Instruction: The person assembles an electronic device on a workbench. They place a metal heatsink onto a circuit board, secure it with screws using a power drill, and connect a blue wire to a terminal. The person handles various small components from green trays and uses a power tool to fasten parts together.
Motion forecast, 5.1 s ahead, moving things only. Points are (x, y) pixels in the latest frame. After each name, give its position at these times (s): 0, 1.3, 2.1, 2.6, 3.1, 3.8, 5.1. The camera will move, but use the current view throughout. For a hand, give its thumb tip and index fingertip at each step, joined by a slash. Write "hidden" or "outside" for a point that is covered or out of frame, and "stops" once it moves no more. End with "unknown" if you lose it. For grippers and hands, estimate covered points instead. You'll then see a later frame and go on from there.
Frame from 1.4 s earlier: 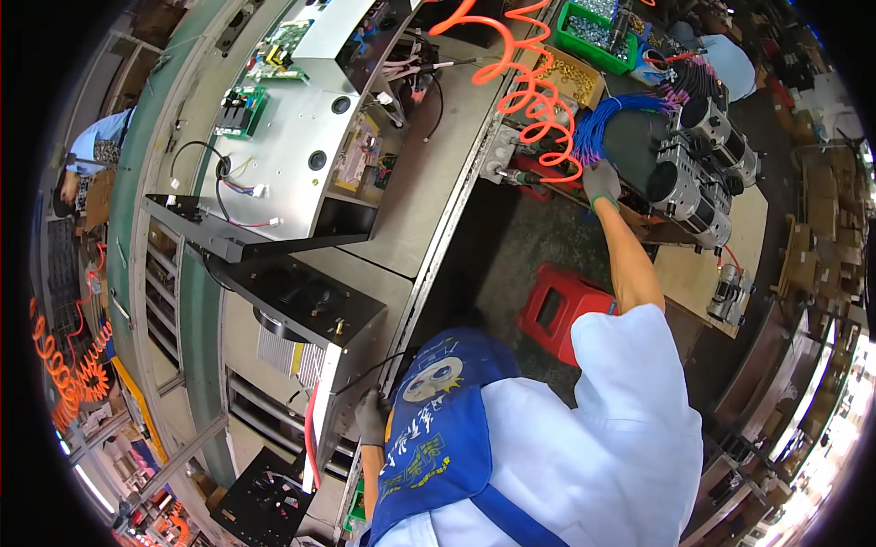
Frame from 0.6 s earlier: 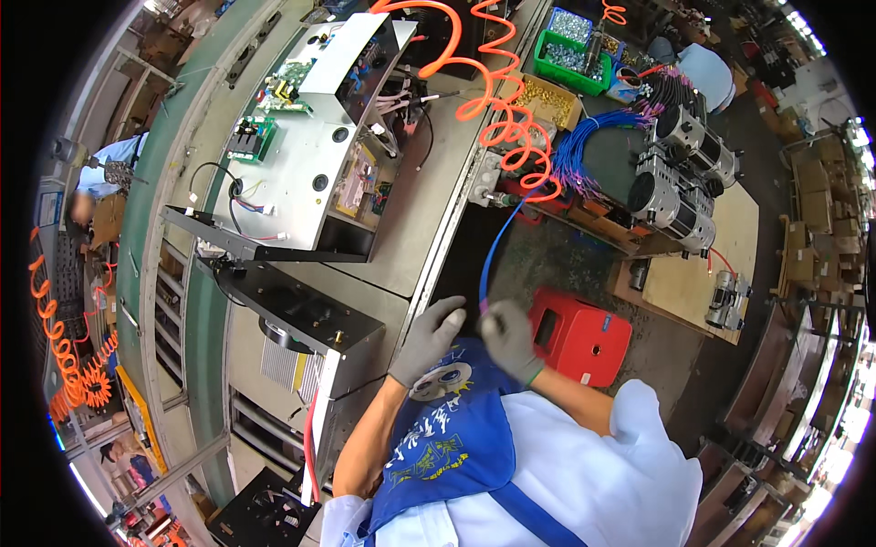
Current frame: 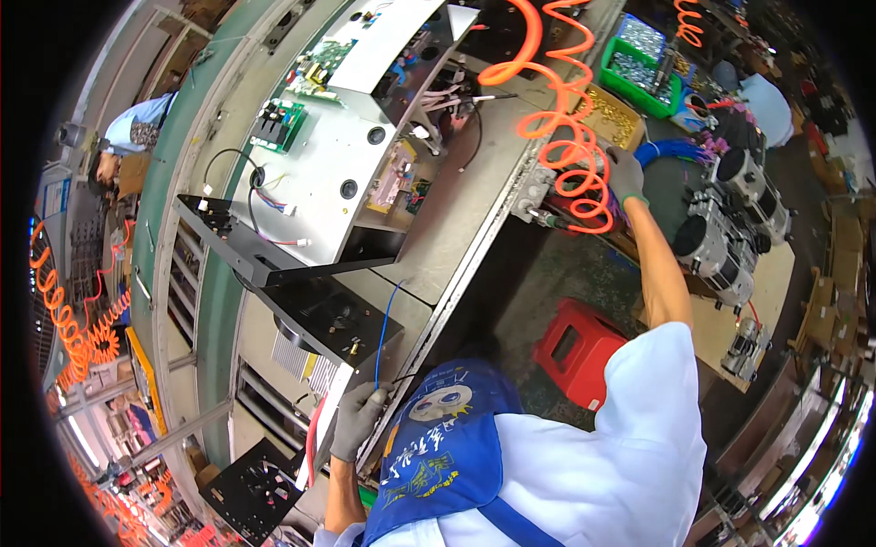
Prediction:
blue wire with terminals: (382, 335) (391, 340) (210, 385) (269, 398) (263, 405) (283, 405) (279, 406)
left hand: (381, 393)/(389, 391) (384, 405)/(385, 404) (245, 456)/(250, 445) (294, 428)/(301, 427) (283, 431)/(291, 427) (299, 448)/(304, 445) (299, 447)/(305, 443)
right hand: (607, 157)/(609, 151) (593, 148)/(595, 149) (639, 195)/(638, 191) (336, 358)/(340, 334) (293, 429)/(294, 426) (320, 456)/(326, 456) (316, 462)/(327, 461)

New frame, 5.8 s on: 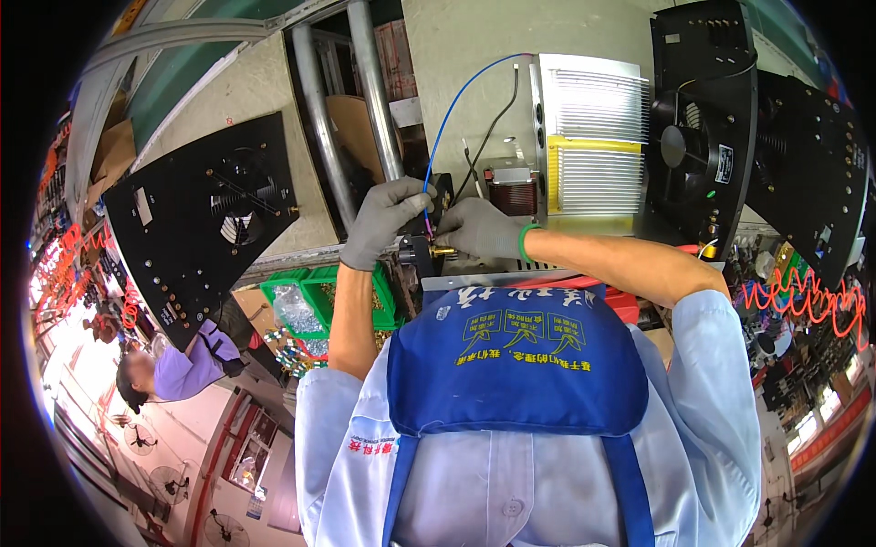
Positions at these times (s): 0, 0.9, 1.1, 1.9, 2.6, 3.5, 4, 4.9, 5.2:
right hand: (440, 242)/(444, 245) (435, 242)/(439, 236) (434, 242)/(437, 237) (437, 242)/(440, 245) (434, 238)/(443, 247) (436, 240)/(440, 245) (434, 237)/(442, 251) (457, 237)/(446, 238) (459, 239)/(449, 240)

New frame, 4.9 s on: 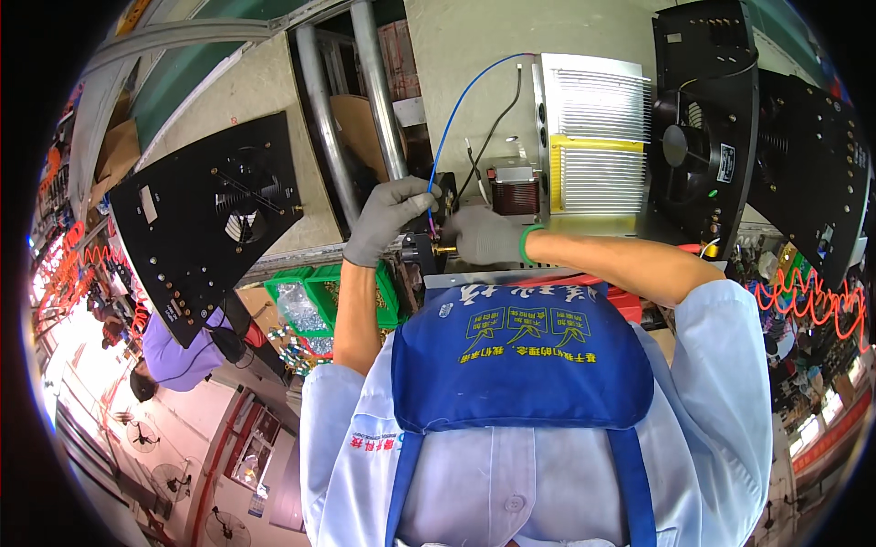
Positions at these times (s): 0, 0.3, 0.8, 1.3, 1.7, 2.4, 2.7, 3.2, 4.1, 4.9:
blue wire with terminals: (452, 114) (449, 112) (449, 98) (453, 92) (441, 108) (438, 109) (441, 106) (437, 101) (431, 104) (438, 102)
small silver wrench: hidden hidden hidden hidden hidden (449, 202) (431, 214) (443, 176) (423, 208) (430, 176)
left hand: (432, 199)/(436, 193) (430, 198)/(434, 193) (429, 196)/(435, 195) (428, 192)/(440, 193) (430, 189)/(439, 179) (427, 184)/(440, 182) (423, 186)/(436, 184) (420, 187)/(432, 189) stops
right hand: (459, 235)/(448, 237) (461, 237)/(451, 238) (450, 244)/(438, 231) (539, 23)/(533, 7) unknown

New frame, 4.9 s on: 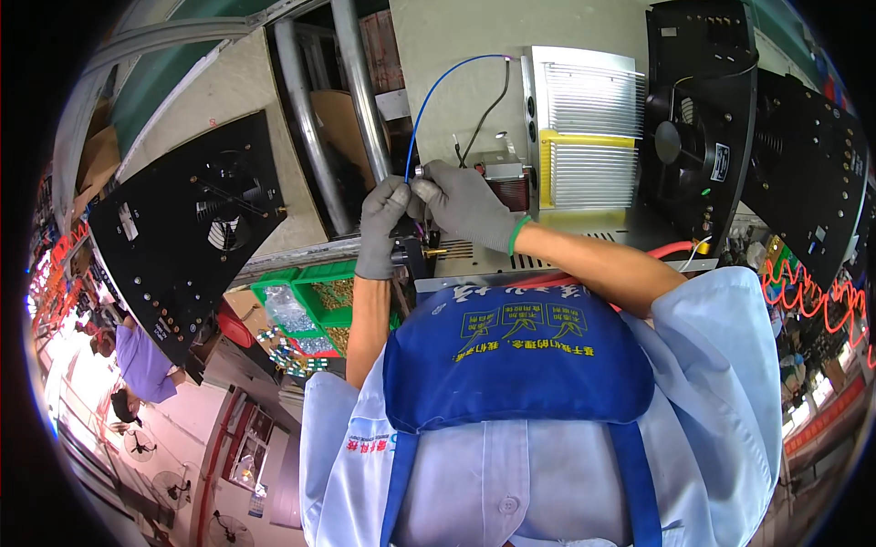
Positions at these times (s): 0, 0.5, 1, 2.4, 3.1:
small silver wrench: (419, 178) (427, 174) outside hidden hidden
metal chassis with heatsink and fan: (575, 185) (575, 185) (575, 185) (579, 189) (635, 278)
left hand: (404, 187)/(415, 193) (406, 189)/(418, 192) (410, 159)/(417, 146) (391, 140)/(403, 136) (586, 314)/(594, 296)
right hand: (417, 183)/(426, 187) (424, 176)/(431, 187) outside (728, 243)/(749, 238) (552, 313)/(565, 300)

